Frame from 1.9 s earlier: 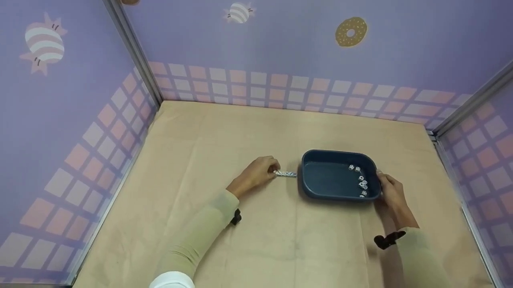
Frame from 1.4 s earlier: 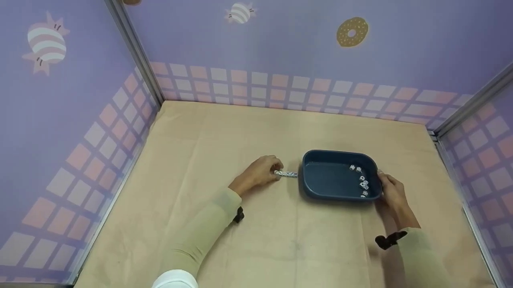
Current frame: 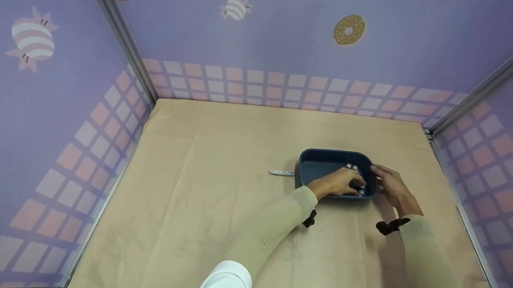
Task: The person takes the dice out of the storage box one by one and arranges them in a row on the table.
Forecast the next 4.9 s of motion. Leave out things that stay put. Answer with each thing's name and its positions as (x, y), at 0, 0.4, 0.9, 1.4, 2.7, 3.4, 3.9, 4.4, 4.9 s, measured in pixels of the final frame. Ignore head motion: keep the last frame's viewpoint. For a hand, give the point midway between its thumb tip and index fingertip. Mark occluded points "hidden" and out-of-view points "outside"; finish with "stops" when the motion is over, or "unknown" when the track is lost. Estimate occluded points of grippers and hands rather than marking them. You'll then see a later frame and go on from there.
small white die: (362, 191) (359, 190) (357, 190) hidden (269, 171) stops
left hand: (359, 187) (358, 192) (356, 191) (344, 180) (268, 168) (274, 165) (324, 169) (358, 185) (357, 193)

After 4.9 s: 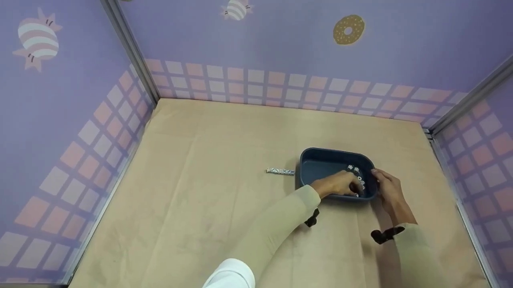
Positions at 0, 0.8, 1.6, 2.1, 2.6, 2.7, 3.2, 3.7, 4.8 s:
small white die: (357, 194) hidden (264, 167) stops
left hand: (357, 192) (334, 164) (265, 164) (266, 167) (267, 168) (268, 168) (310, 155) (351, 171) (354, 181)

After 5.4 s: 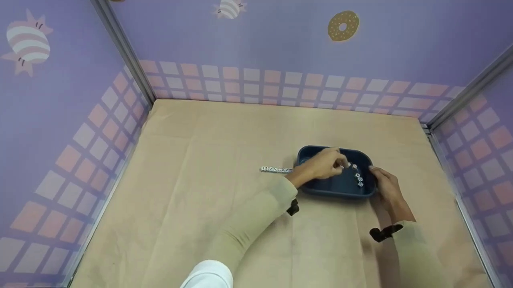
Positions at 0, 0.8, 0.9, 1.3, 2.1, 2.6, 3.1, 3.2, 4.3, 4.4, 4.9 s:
small white die: (347, 165) (259, 165) stops
small white die: (358, 175) (358, 175) (358, 175) (358, 175) (358, 175) (358, 175) (358, 175) (358, 175) (348, 166) (339, 166) (295, 165)
left hand: (340, 165) (260, 162) (260, 165) (260, 166) (276, 157) (342, 166) (358, 174) (357, 174) (341, 169) (333, 166) (275, 157)

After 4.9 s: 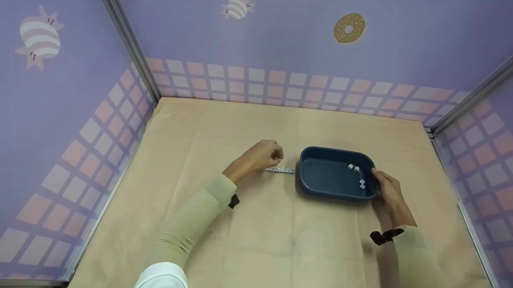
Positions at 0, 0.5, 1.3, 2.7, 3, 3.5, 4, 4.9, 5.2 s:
small white die: (298, 166) (258, 165) stops
small white die: (362, 182) (362, 182) (362, 182) (362, 182) (362, 182) (355, 180) (319, 175) (253, 166) (254, 166)
left hand: (278, 157) (258, 162) (261, 163) (359, 178) (360, 182) (351, 183) (328, 157) (253, 164) (255, 164)

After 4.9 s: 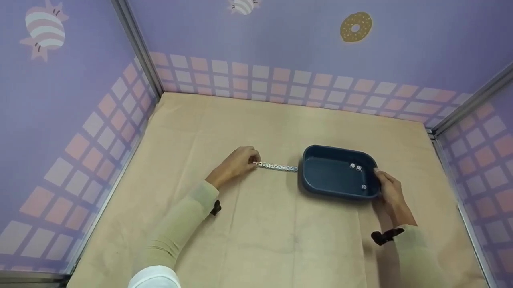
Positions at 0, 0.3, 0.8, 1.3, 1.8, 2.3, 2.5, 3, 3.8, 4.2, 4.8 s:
small white die: (364, 186) (364, 186) (364, 186) (364, 186) (364, 186) (364, 186) (363, 188) hidden hidden (252, 161) (253, 163)
left hand: (256, 161) (257, 162) (259, 162) (303, 157) (357, 176) (364, 185) (362, 185) (350, 167) (257, 154) (252, 158) (253, 161)

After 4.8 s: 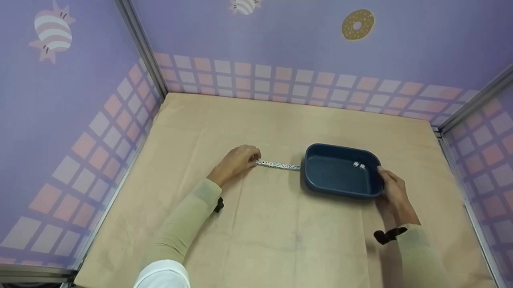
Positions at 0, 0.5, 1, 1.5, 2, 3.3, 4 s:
small white die: (356, 164) (356, 164) (356, 164) (356, 164) hidden (252, 160) hidden
left hand: (256, 160) (297, 153) (354, 157) (360, 164) (347, 168) (251, 157) (265, 155)

